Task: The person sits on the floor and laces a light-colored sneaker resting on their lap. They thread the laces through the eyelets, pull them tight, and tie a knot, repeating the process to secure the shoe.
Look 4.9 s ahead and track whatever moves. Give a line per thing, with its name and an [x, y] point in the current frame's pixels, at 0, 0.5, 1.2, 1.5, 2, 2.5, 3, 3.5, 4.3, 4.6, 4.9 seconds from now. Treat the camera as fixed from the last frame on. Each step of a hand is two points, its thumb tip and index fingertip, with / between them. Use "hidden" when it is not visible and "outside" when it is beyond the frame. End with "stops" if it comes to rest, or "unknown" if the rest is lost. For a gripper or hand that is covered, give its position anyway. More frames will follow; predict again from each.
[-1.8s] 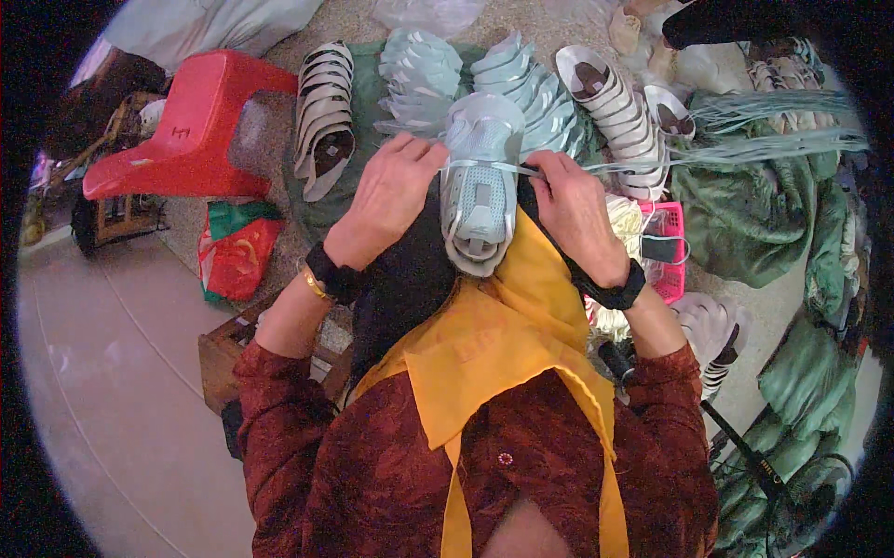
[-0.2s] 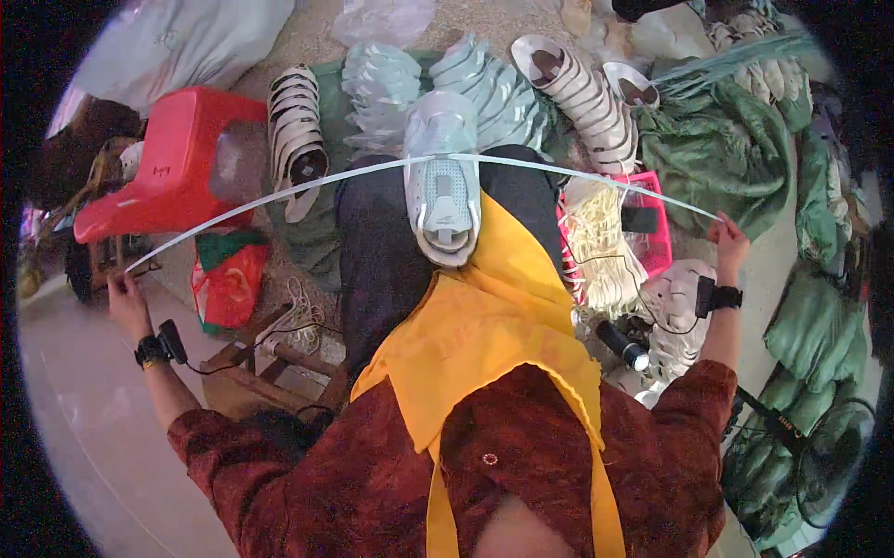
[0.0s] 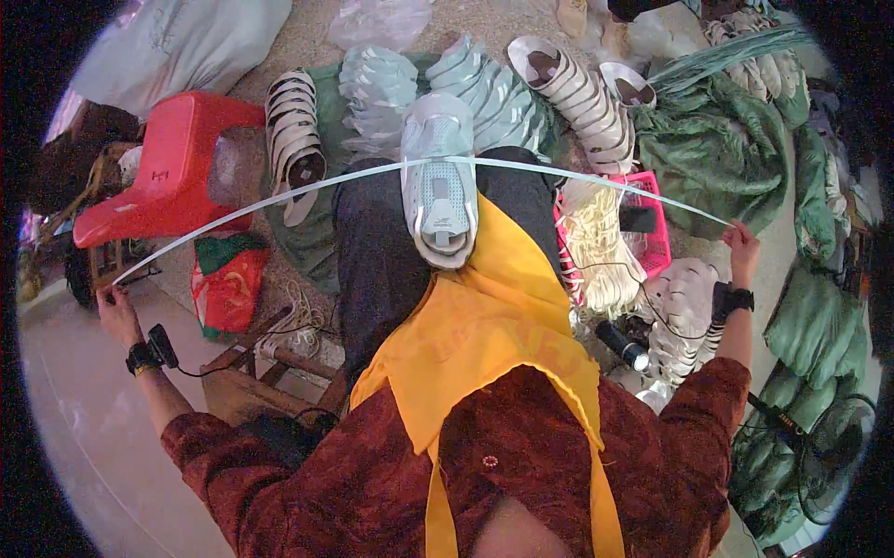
left hand: [113, 284]/[110, 285] [105, 284]/[100, 282] [94, 274]/[92, 274] [85, 269]/[82, 271] [313, 269]/[311, 275] [394, 188]/[391, 187] [403, 170]/[399, 170] [409, 160]/[407, 158] [414, 160]/[402, 158] [418, 159]/[407, 156] [445, 167]/[414, 156]
right hand: [734, 226]/[731, 217] [754, 230]/[751, 221] [753, 222]/[750, 223] [757, 204]/[755, 205] [603, 222]/[595, 218] [484, 150]/[480, 143] [473, 152]/[473, 152] [472, 158]/[472, 151] [469, 155]/[481, 152] [467, 166]/[474, 152] [469, 185]/[473, 155]

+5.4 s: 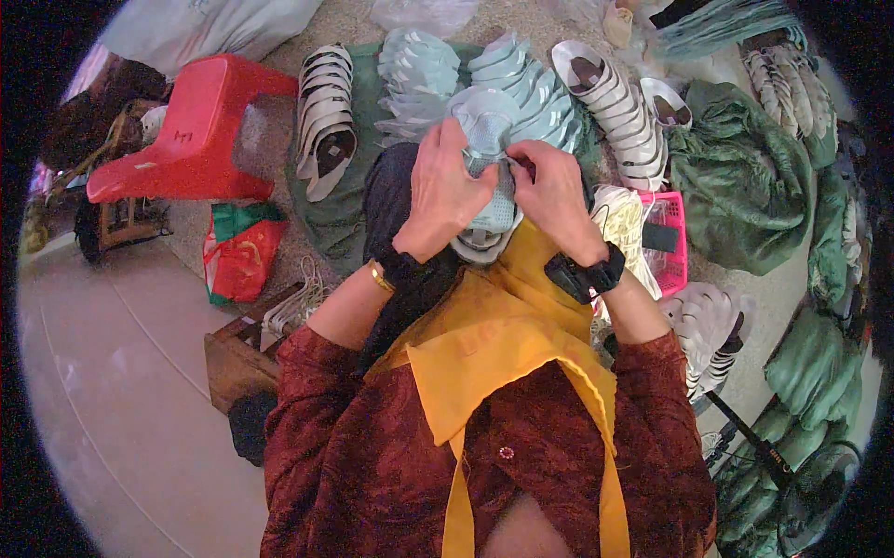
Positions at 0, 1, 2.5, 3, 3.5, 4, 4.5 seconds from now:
light blue shoelace: [489, 155] [480, 154] [470, 155] [474, 168] [517, 214] [531, 167] [537, 153]
left hand: [488, 167]/[462, 138] [478, 175]/[455, 153] [455, 163]/[457, 148] [455, 161]/[447, 156] [513, 236]/[517, 223] [525, 178]/[520, 181] [532, 169]/[530, 169]
right hand: [518, 167]/[512, 155] [513, 174]/[506, 163] [474, 162]/[477, 156] [500, 195]/[502, 194] [569, 265]/[577, 257] [578, 150]/[565, 136] [558, 131]/[544, 124]

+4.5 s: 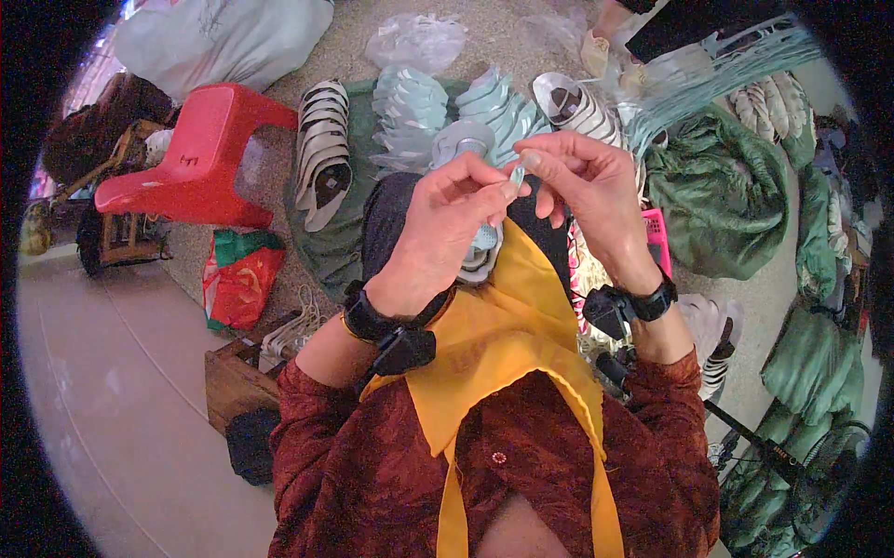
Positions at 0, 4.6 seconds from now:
light blue shoelace: [514, 176] [551, 204]
left hand: [509, 188]/[507, 188] [446, 203]/[431, 200]
right hand: [529, 153]/[518, 148] [840, 223]/[834, 207]

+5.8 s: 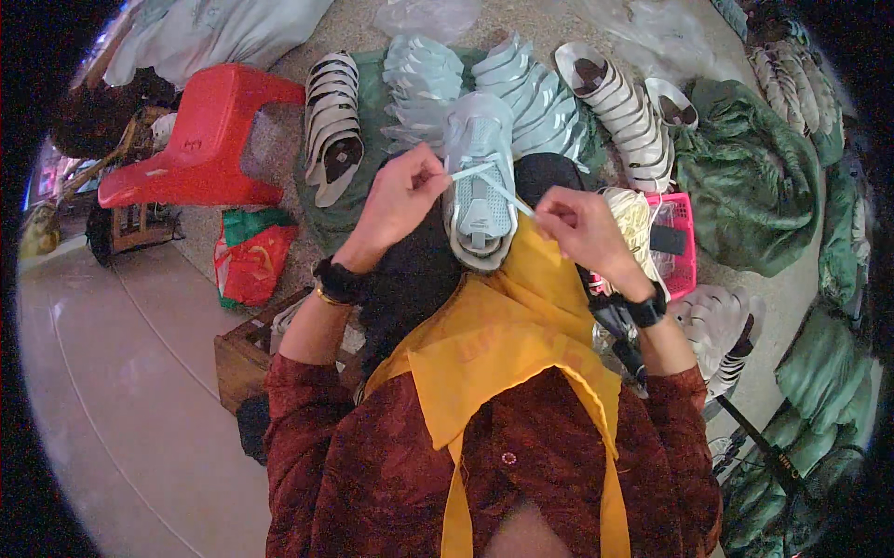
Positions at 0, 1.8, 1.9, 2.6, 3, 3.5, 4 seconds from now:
left hand: [447, 180]/[437, 182] [199, 260]/[194, 256] [195, 262]/[190, 258] [177, 245]/[174, 243] [152, 165]/[150, 168] [383, 214]/[379, 217] [406, 186]/[397, 188]
right hand: [543, 215]/[546, 223] [753, 256]/[752, 246] [753, 257]/[751, 247] [741, 253]/[738, 258] [738, 194]/[734, 202] [611, 189]/[598, 188] [624, 200]/[615, 196]

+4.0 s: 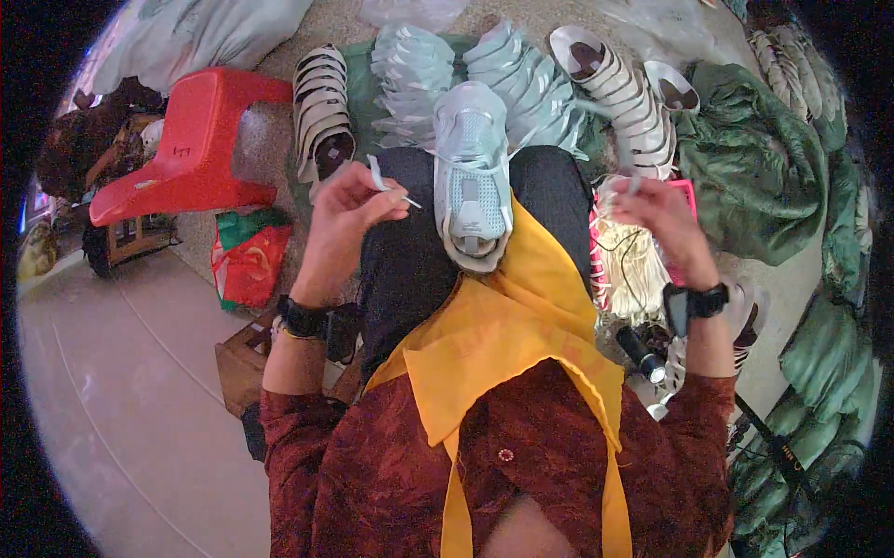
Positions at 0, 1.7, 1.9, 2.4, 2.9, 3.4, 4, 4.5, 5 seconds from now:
light blue shoelace: [474, 163] [471, 159] [469, 161] [469, 163] [472, 160] [465, 165] [451, 167] [487, 162] [500, 157]
left hand: [395, 189]/[386, 191] [434, 173]/[426, 171] [438, 169]/[426, 170] [443, 168]/[431, 165] [450, 174]/[438, 164] [448, 189]/[445, 165] [440, 185]/[439, 170] [461, 182]/[454, 180] [448, 160]/[448, 137]
right hand: [626, 192]/[617, 188] [507, 165]/[518, 157] [510, 168]/[526, 162] [507, 178]/[511, 165] [513, 180]/[506, 166] [492, 189]/[491, 178] [465, 175]/[465, 171] [550, 133]/[536, 141] [511, 110]/[500, 118]

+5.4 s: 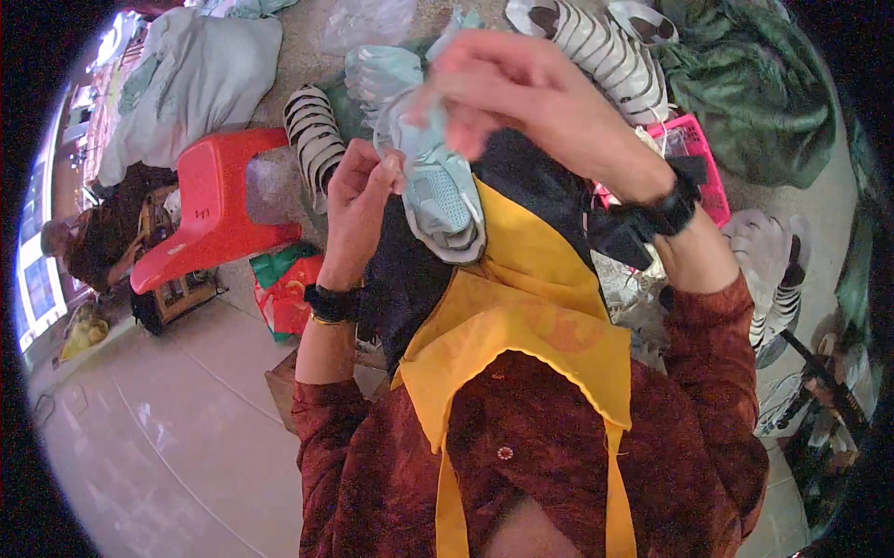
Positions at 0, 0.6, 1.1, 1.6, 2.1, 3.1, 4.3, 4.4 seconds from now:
light blue shoelace: [425, 145] [448, 168] [436, 171] [435, 169] [439, 166] [434, 170] [430, 178] [426, 179]
left hand: [393, 163]/[389, 165] [260, 277]/[268, 281] [402, 180]/[395, 178] [395, 166]/[393, 166] [416, 178]/[408, 177] [421, 192]/[412, 197] [372, 229]/[364, 230] [363, 223]/[355, 222]
right hand: [437, 83]/[431, 102] [781, 196]/[775, 191] [495, 162]/[490, 155] [475, 173]/[477, 169] [476, 171]/[480, 171] [454, 166]/[464, 158] [490, 186]/[488, 175] [496, 176]/[492, 167]

